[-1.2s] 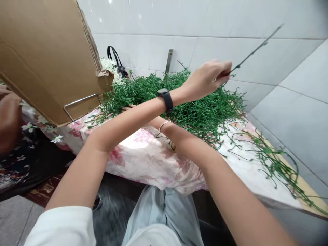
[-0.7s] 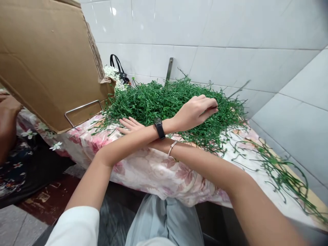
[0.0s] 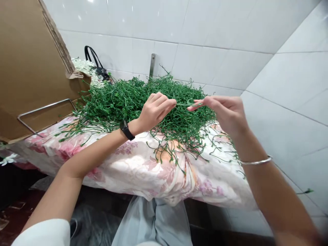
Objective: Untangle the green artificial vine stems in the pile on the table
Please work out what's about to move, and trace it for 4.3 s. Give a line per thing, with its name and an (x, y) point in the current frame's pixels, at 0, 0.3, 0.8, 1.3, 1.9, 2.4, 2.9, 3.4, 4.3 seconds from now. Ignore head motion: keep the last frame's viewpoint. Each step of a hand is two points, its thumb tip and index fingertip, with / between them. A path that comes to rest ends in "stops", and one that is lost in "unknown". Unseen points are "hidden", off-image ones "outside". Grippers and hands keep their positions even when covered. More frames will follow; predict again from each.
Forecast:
green artificial vine stem: (186, 104) (179, 118) (180, 123) (179, 129) (177, 128) (176, 127) (176, 125) (178, 126) (183, 134)
left hand: (173, 107)/(175, 107) (173, 117)/(172, 117) (178, 125)/(178, 122) (182, 134)/(178, 129) (176, 132)/(174, 129) (174, 131)/(174, 129) (175, 130)/(174, 128) (177, 133)/(178, 130) (180, 136)/(177, 136)
right hand: (209, 98)/(196, 105) (188, 119)/(185, 121) (183, 126)/(181, 129) (181, 131)/(182, 132) (181, 132)/(182, 133) (184, 129)/(184, 131) (181, 132)/(179, 126) (182, 133)/(180, 124) (186, 131)/(192, 124)

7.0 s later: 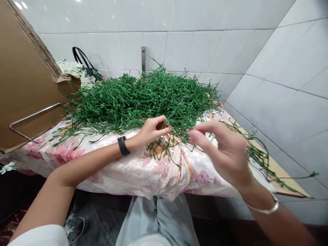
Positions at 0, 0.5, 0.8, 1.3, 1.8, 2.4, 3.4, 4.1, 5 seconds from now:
green artificial vine stem: hidden (167, 115) (177, 120) (178, 118) (179, 116) (188, 107) (184, 99) (178, 106) (173, 112)
left hand: (173, 128)/(164, 130) (171, 119)/(162, 124) (175, 123)/(169, 130) (174, 123)/(167, 130) (175, 121)/(168, 128) (170, 122)/(169, 130) (158, 107)/(158, 104) (162, 107)/(164, 102) (164, 109)/(170, 112)
right hand: (189, 132)/(185, 132) (171, 116)/(166, 113) (178, 112)/(183, 105) (180, 108)/(191, 101) (181, 107)/(193, 102) (202, 91)/(219, 97) (215, 91)/(223, 93) (191, 104)/(197, 102) (178, 116)/(180, 110)

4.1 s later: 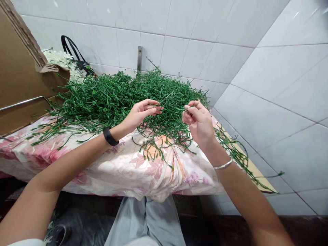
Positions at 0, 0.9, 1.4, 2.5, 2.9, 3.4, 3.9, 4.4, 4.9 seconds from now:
green artificial vine stem: (173, 108) (169, 114) (168, 113) (171, 127) (175, 133) (166, 121) (167, 130) (172, 133) (170, 131)
left hand: (157, 108)/(160, 104) (161, 110)/(166, 114) (166, 119)/(171, 116) (168, 128)/(170, 125) (166, 132)/(171, 132) (164, 119)/(166, 119) (168, 130)/(166, 134) (171, 133)/(171, 136) (167, 131)/(165, 133)
right hand: (186, 107)/(191, 106) (173, 118)/(176, 113) (171, 120)/(174, 115) (174, 128)/(175, 130) (171, 129)/(176, 135) (178, 124)/(176, 111) (174, 132)/(169, 131) (176, 133)/(170, 134) (171, 132)/(171, 135)

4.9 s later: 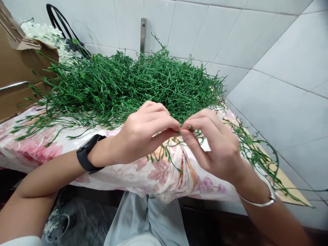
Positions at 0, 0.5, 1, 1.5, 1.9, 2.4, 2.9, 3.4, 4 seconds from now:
green artificial vine stem: (183, 130) (189, 136) (271, 114) hidden hidden hidden hidden hidden hidden
green artificial vine stem: hidden hidden hidden hidden hidden (190, 83) (196, 90) (198, 85) (193, 75)
left hand: (180, 130)/(176, 133) (177, 126)/(174, 126) (163, 103)/(164, 102) (163, 119)/(164, 116) (162, 112)/(161, 107) (160, 107)/(168, 90) (163, 99)/(166, 99) (163, 109)/(168, 102) (158, 100)/(160, 94)
right hand: (185, 132)/(185, 135) (186, 131)/(195, 146) (267, 113)/(260, 106) (268, 140)/(267, 134) (177, 127)/(177, 128) (217, 79)/(214, 83) (233, 86)/(229, 92) (241, 83)/(235, 89) (239, 83)/(224, 89)

